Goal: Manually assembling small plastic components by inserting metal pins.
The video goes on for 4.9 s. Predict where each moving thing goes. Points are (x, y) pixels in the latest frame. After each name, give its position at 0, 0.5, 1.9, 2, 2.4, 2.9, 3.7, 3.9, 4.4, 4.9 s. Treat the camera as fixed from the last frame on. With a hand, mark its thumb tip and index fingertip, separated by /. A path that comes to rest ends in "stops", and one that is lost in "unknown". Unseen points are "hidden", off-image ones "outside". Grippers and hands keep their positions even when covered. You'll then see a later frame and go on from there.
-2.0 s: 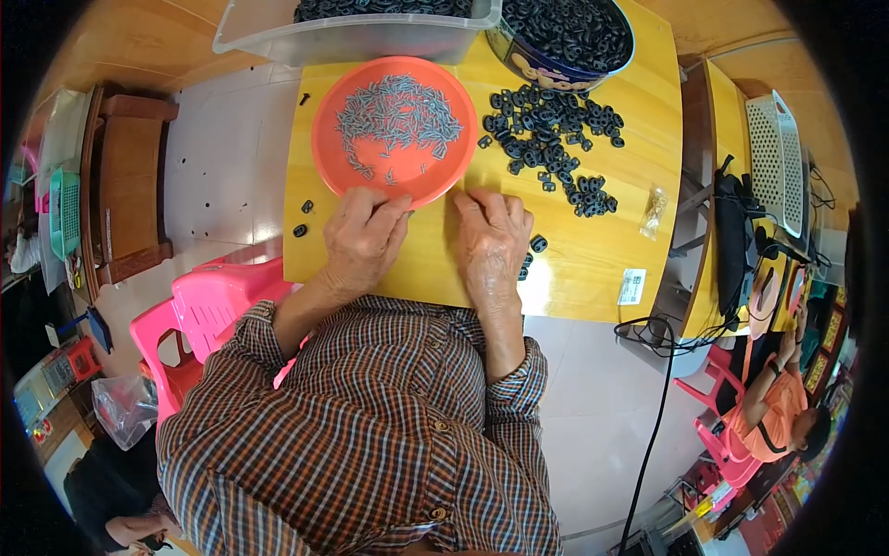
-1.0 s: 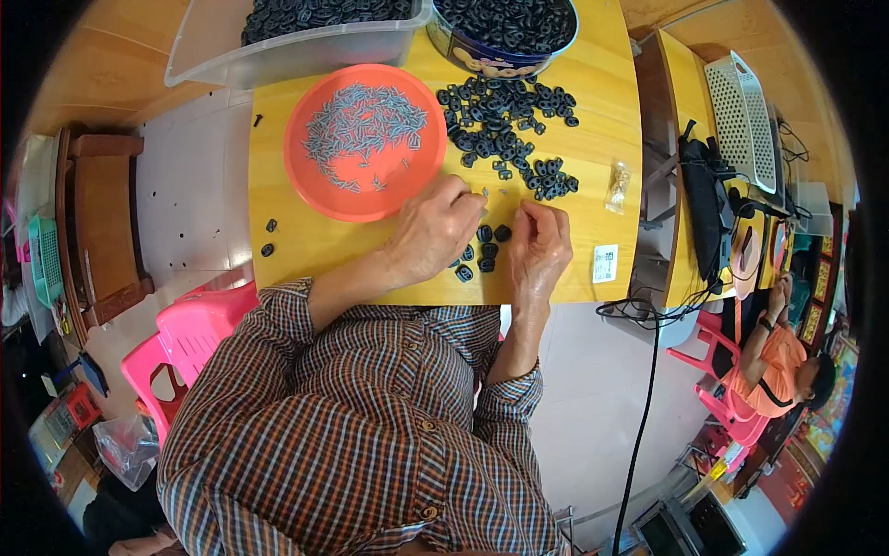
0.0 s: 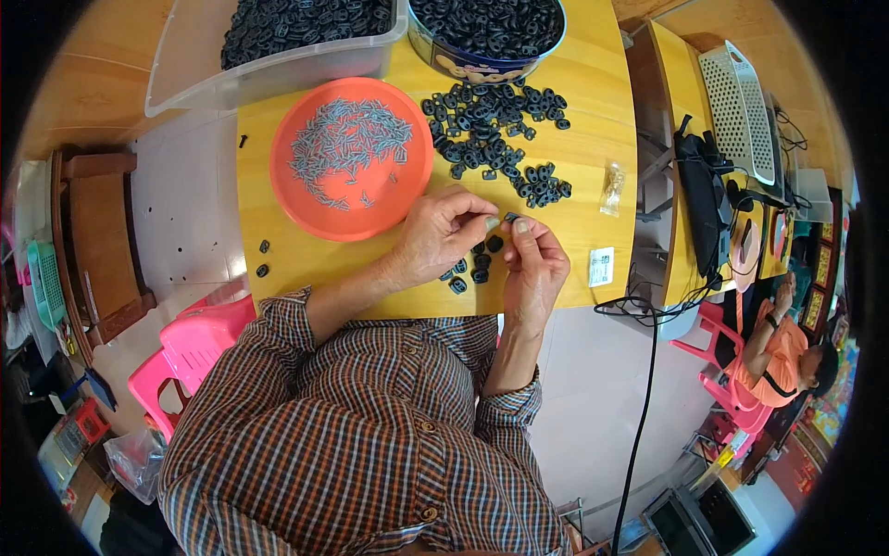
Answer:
small black plastic buckle insert: (511, 218) (501, 225) (495, 243) (493, 243) (492, 241) (490, 240) (487, 238) (485, 237) (508, 238) (513, 238)
left hand: (487, 223)/(488, 215) (492, 228)/(495, 222) (482, 248)/(483, 245) (462, 237)/(465, 230) (351, 174)/(350, 168) (400, 171)/(402, 149) (435, 173)/(440, 164) (431, 169)/(438, 158) (466, 206)/(473, 196) (478, 196)/(491, 182)
right hand: (522, 222)/(516, 223) (510, 234)/(502, 236) (503, 250)/(498, 250) (500, 250)/(497, 251) (497, 244)/(495, 246) (494, 244)/(492, 246) (490, 242)/(489, 245) (491, 243)/(489, 245) (512, 242)/(509, 246) (518, 243)/(514, 247)

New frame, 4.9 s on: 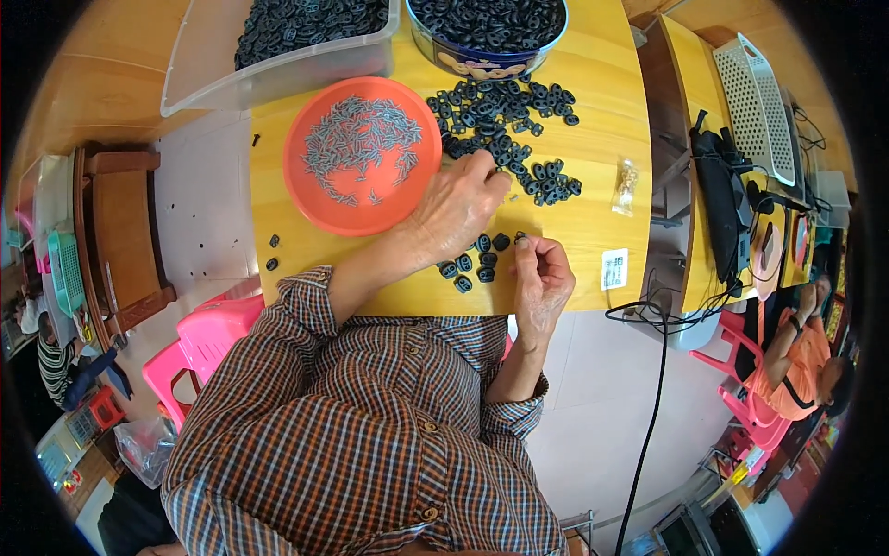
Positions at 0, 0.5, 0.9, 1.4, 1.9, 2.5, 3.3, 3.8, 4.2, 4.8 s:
small black plastic buckle insert: (521, 236) (520, 236) (519, 236) (539, 230) (539, 232) (538, 232) (533, 236) (528, 235) stops
left hand: (485, 194)/(499, 179) (499, 194)/(502, 185) (502, 198)/(504, 190) (514, 238)/(516, 231) (518, 247)/(525, 246) (519, 241)/(522, 241) (513, 233)/(515, 231) stops
right hand: (526, 242)/(522, 246) (524, 243)/(521, 245) (522, 242)/(520, 244) (544, 238)/(542, 233) (542, 242)/(540, 238) (541, 241)/(537, 239) (538, 245)/(530, 243) (534, 242)/(527, 244) stops

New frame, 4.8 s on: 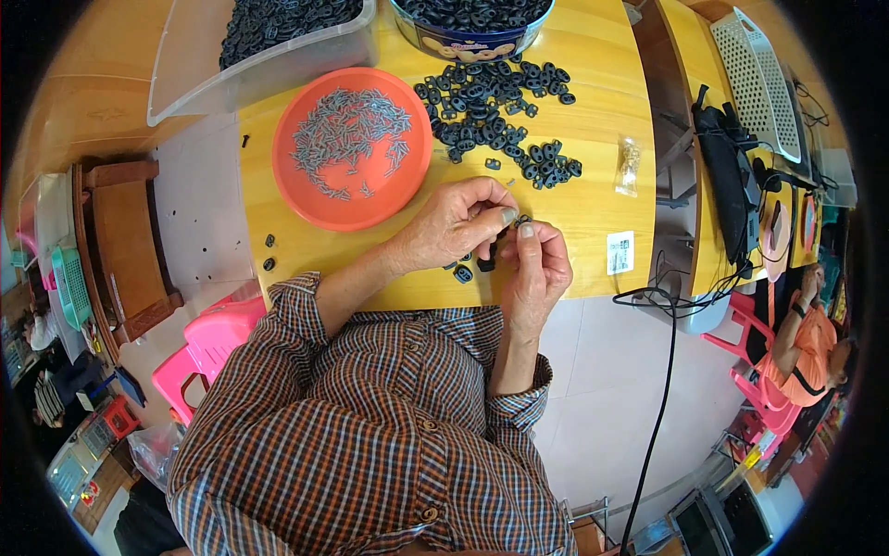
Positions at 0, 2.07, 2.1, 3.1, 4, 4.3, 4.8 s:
small black plastic buckle insert: (524, 220) (521, 219) (521, 218) (524, 216) (558, 220) stops
left hand: (507, 215)/(510, 216) (507, 214)/(509, 213) (506, 213)/(508, 212) (508, 210)/(515, 212) (517, 188)/(520, 179) (529, 191)/(526, 185) (534, 186)/(532, 165)
right hand: (529, 229)/(520, 234) (527, 228)/(522, 235) (526, 227)/(521, 234) (533, 223)/(525, 232) (567, 228)/(556, 236) stops

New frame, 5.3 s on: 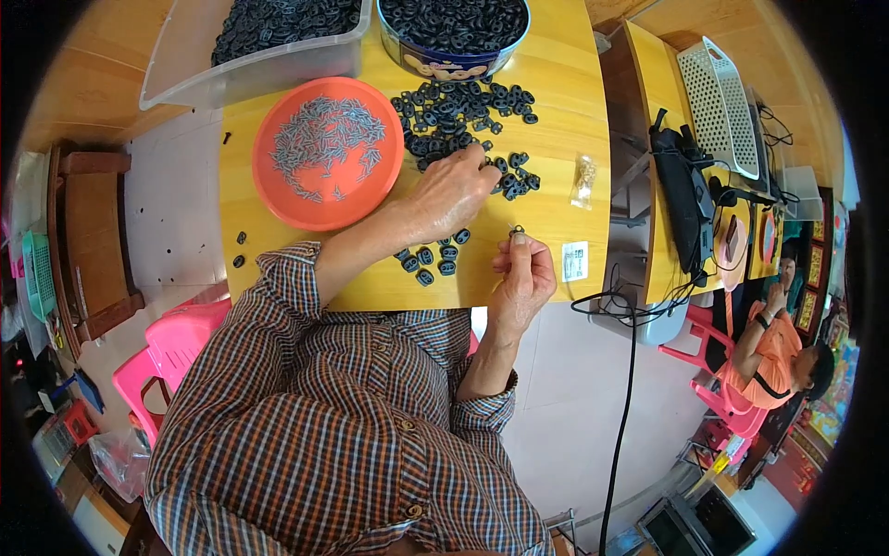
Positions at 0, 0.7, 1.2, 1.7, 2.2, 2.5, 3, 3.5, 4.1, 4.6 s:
small black plastic buckle insert: (518, 231) (513, 231) (508, 229) (510, 225) (504, 223) (501, 228) (496, 225) (493, 225) (486, 226) (477, 228)
black plastic oval buckle frame: hidden (487, 209) (481, 213) (491, 220) (482, 216) (480, 212) (481, 214) (482, 216) (479, 221) (471, 223)
left hand: (473, 191)/(489, 177) (475, 211)/(494, 197) (473, 225)/(485, 205) (476, 230)/(486, 218) (471, 227)/(484, 206) (471, 222)/(485, 201) (472, 224)/(486, 203) (474, 227)/(487, 204) (472, 230)/(485, 210) (462, 232)/(476, 213)
right hand: (525, 237)/(515, 242) (519, 240)/(510, 244) (514, 238)/(504, 241) (516, 233)/(506, 235) (510, 232)/(502, 232) (506, 236)/(498, 240) (501, 233)/(493, 240) (499, 234)/(491, 240) (492, 233)/(485, 239) (486, 233)/(479, 242)

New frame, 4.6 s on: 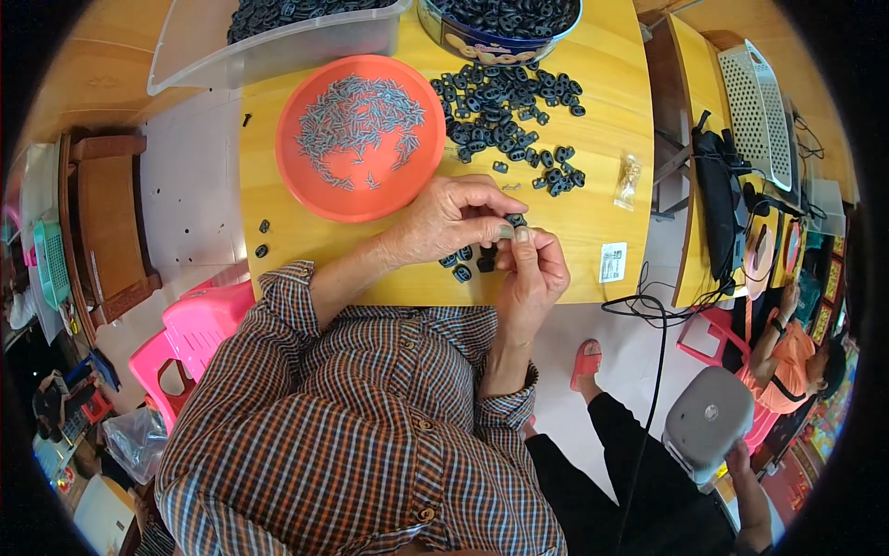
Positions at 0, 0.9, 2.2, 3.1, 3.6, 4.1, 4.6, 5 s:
black plastic oval buckle frame: (514, 220) (511, 240) hidden hidden hidden hidden hidden hidden
small black plastic buckle insert: (500, 167) (500, 167) (500, 167) (514, 181) (475, 225) (478, 231) (479, 222) (484, 220)
left hand: (504, 229)/(520, 210) (501, 248)/(515, 237) (471, 246)/(473, 235) (473, 232)/(476, 223) (474, 221)/(479, 221) (475, 224)/(478, 241) (476, 215)/(478, 237) (476, 220)/(479, 223)
right hand: (528, 232)/(521, 240) (518, 247)/(517, 251) (512, 192)/(515, 186) (528, 182)/(521, 190) (497, 223)/(489, 227) (492, 237)/(490, 221) (489, 227)/(491, 224) (496, 224)/(495, 230)

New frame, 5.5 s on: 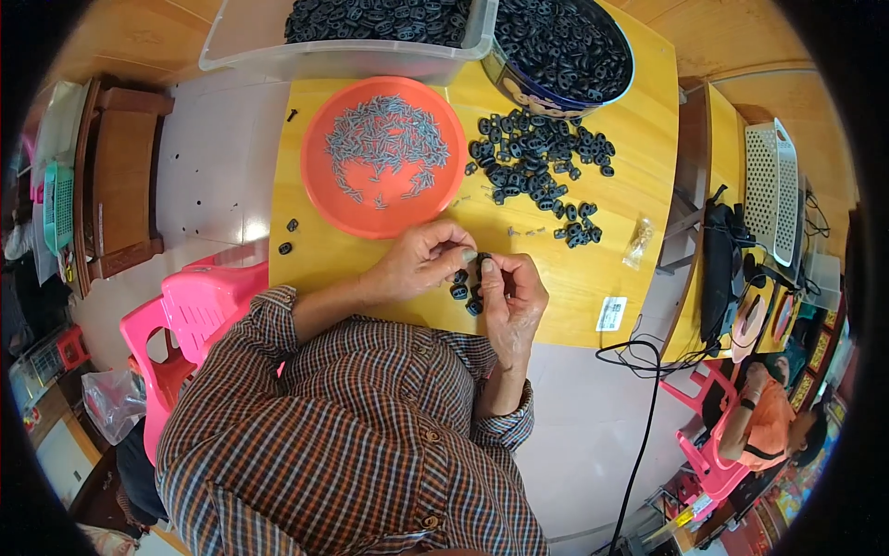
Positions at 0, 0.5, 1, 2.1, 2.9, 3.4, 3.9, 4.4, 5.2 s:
orange plate of metal pins: (383, 157) (391, 160) (360, 155) (352, 154) stops
small black plastic buckle insert: (483, 257) (504, 256) (508, 255) (510, 254) (534, 250) (528, 250) (527, 250) (527, 256) (533, 257)
left hand: (468, 256)/(471, 254) (479, 242)/(490, 231) (436, 230)/(441, 207) (452, 205)/(455, 196) (503, 243)/(511, 231) (513, 252)/(515, 240) (510, 253)/(517, 245) (505, 251)/(516, 243) (503, 250)/(515, 236)
right hand: (492, 264)/(491, 265) (509, 264)/(509, 268) (513, 263)/(513, 267) (515, 261)/(512, 265) (536, 258)/(533, 254) (528, 261)/(531, 255) (533, 259)/(532, 255) stops

